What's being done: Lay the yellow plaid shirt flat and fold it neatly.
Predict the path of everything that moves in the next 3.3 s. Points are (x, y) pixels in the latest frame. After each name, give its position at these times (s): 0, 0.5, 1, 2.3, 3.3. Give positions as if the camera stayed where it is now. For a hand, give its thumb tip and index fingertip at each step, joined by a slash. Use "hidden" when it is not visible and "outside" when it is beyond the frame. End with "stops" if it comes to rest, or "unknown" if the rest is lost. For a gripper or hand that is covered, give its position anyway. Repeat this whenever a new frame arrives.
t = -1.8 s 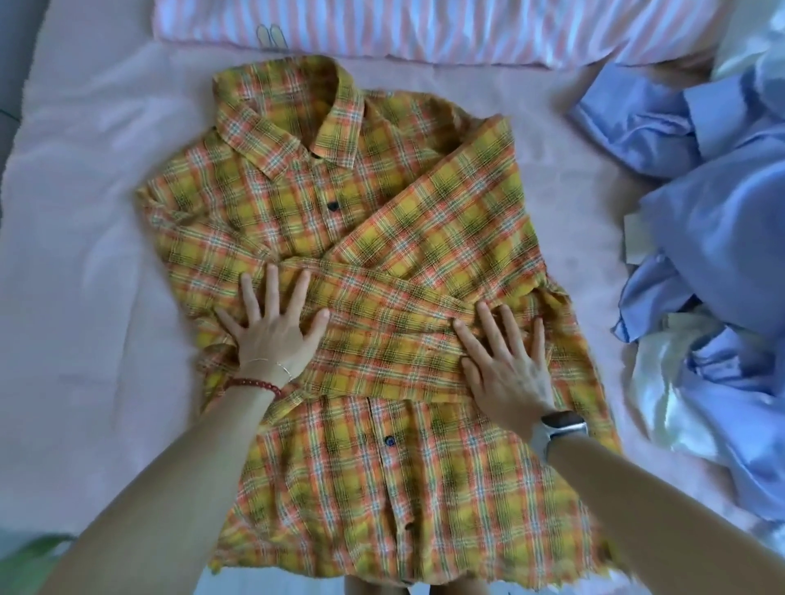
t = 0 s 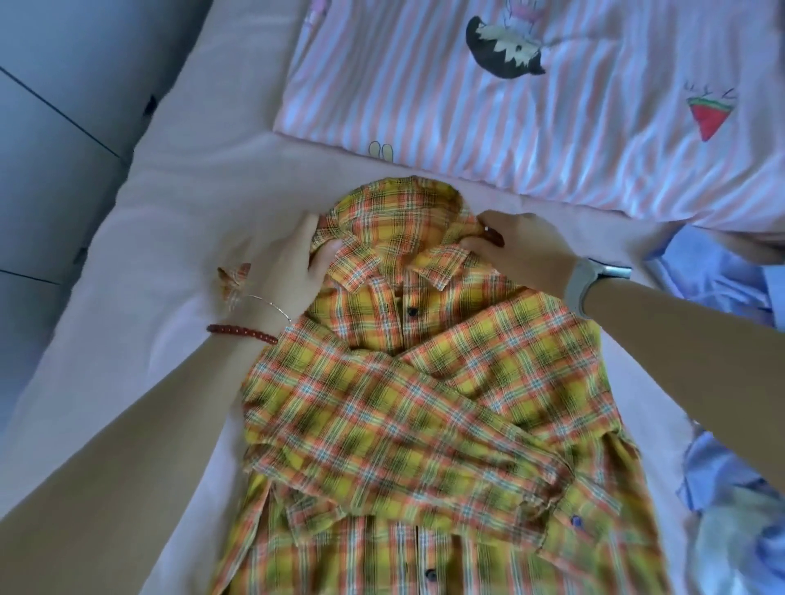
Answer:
yellow plaid shirt: (423, 411) (446, 592) (443, 592) (439, 553) (445, 547)
right hand: (461, 235)/(484, 242) (556, 573)/(544, 516) (528, 549)/(508, 518) (420, 428)/(415, 382) (579, 387)/(572, 365)

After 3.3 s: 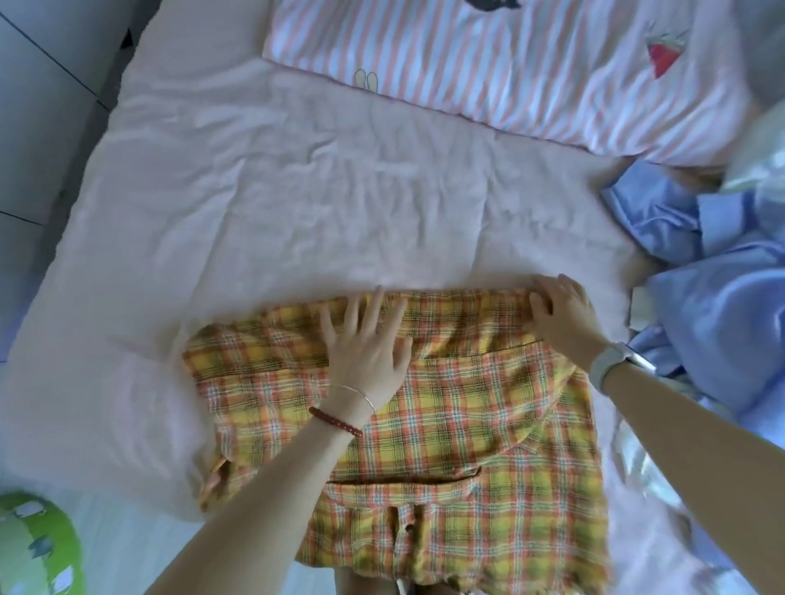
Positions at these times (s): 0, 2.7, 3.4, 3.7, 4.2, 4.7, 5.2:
yellow plaid shirt: (417, 423) (405, 375) (403, 375) (410, 374) (401, 371) (396, 381) (397, 370)
left hand: (408, 336)/(400, 300) (299, 418)/(303, 394) (206, 342)/(219, 336) (218, 295)/(226, 287) (185, 294)/(188, 320) (161, 365)/(177, 383) (224, 275)/(226, 277)
right hand: (534, 295)/(530, 280) (549, 468)/(543, 450) (386, 358)/(386, 314) (382, 362)/(384, 321) (383, 352)/(391, 312) (350, 386)/(352, 343) (320, 342)/(317, 299)

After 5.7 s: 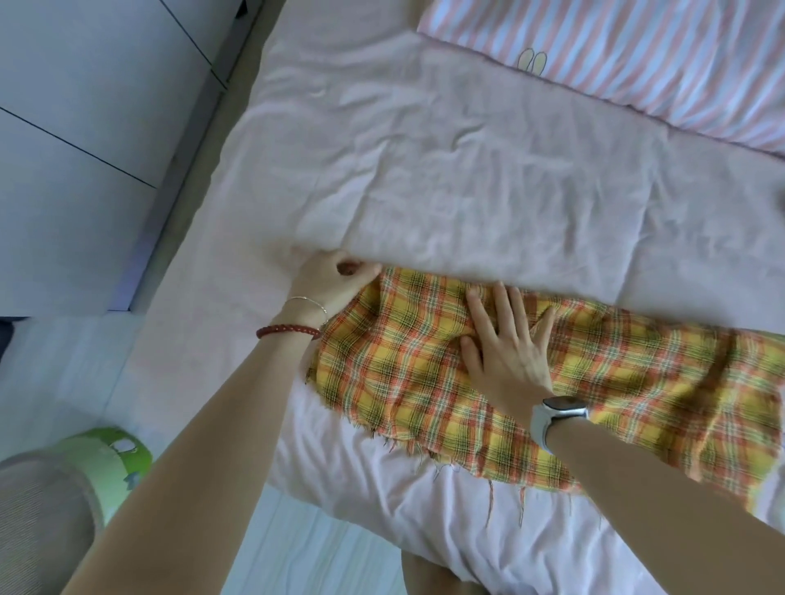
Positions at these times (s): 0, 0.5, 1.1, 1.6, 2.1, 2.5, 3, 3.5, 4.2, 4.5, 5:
yellow plaid shirt: (540, 386) (539, 386) (543, 384) (540, 387) (542, 393) (525, 382) (569, 398) (576, 391) (594, 401) (568, 393) (572, 398)
left hand: (378, 264)/(366, 269) (331, 242)/(335, 270) (325, 269)/(329, 295) (304, 337)/(309, 349) (472, 362)/(443, 323) (618, 399)/(600, 345) (648, 388)/(636, 332) (681, 312)/(666, 311) (724, 363)/(717, 317) (680, 372)/(673, 327) (607, 432)/(599, 384)
right hand: (464, 332)/(471, 289) (475, 320)/(480, 280) (451, 354)/(452, 307) (510, 392)/(511, 350) (676, 389)/(675, 357) (778, 342)/(760, 350) (783, 407)/(772, 417) outside (740, 438)/(750, 452) outside (733, 496)/(753, 490)

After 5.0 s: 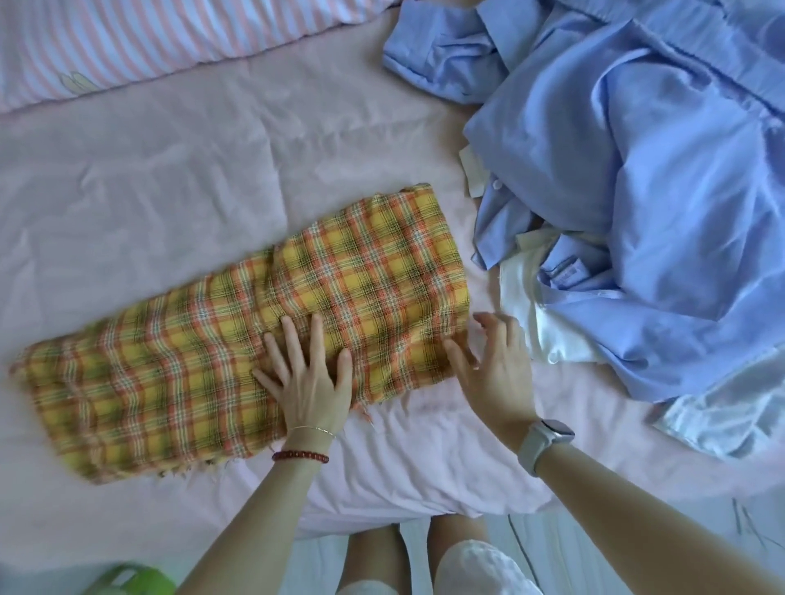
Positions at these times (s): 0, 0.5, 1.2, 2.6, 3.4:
yellow plaid shirt: (258, 350) (257, 352) (268, 348) (86, 406) (128, 395)
left hand: (342, 350)/(314, 314) (345, 342)/(313, 306) (198, 291)/(172, 271) (38, 395)/(68, 383) (47, 410)/(69, 413)
right hand: (450, 341)/(473, 323) (489, 340)/(486, 333) (396, 247)/(396, 211) (91, 376)/(92, 365) (173, 454)/(165, 408)

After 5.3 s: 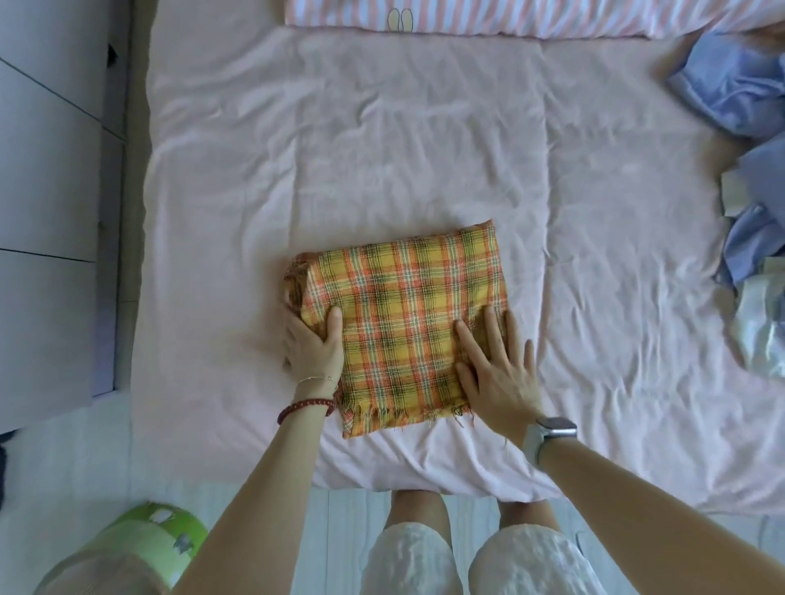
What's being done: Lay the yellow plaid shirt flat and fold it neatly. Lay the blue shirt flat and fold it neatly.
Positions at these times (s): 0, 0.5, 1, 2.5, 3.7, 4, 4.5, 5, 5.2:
yellow plaid shirt: (402, 329) (405, 324) (408, 328) (400, 187) stops
blue button-up shirt: (754, 184) (754, 184) (754, 184) (754, 184) outside outside outside outside outside
right hand: (458, 360)/(462, 316) (498, 379)/(511, 364) (490, 303)/(495, 294) (653, 326)/(657, 292) outside outside outside unknown

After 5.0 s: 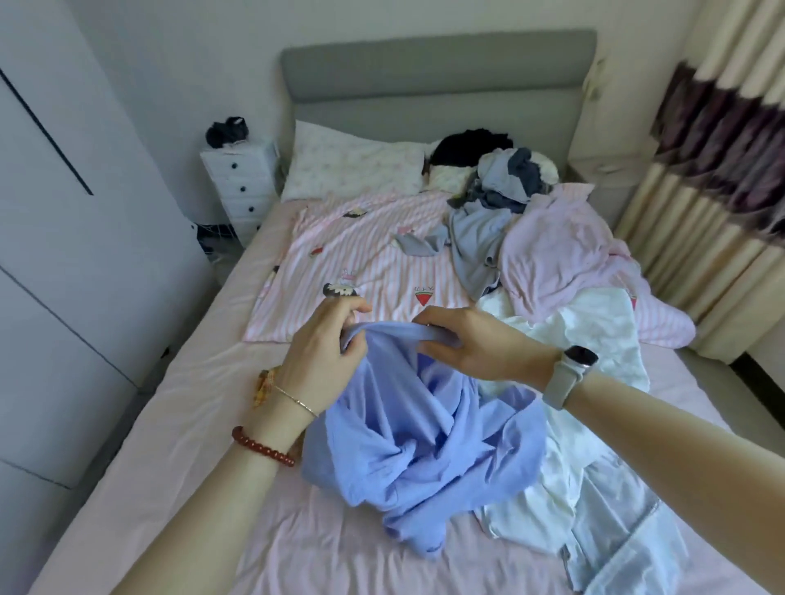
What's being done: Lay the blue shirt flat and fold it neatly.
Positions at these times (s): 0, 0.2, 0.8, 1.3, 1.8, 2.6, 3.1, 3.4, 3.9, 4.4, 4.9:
blue button-up shirt: (411, 429) (387, 439) outside hidden (491, 569) (424, 462) (435, 452) (480, 427) (490, 415) (545, 398) (487, 435)
left hand: (350, 330)/(362, 308) (346, 290)/(355, 270) (414, 478)/(473, 444) unknown
right hand: (420, 340)/(411, 330) (450, 264)/(441, 254) outside unknown

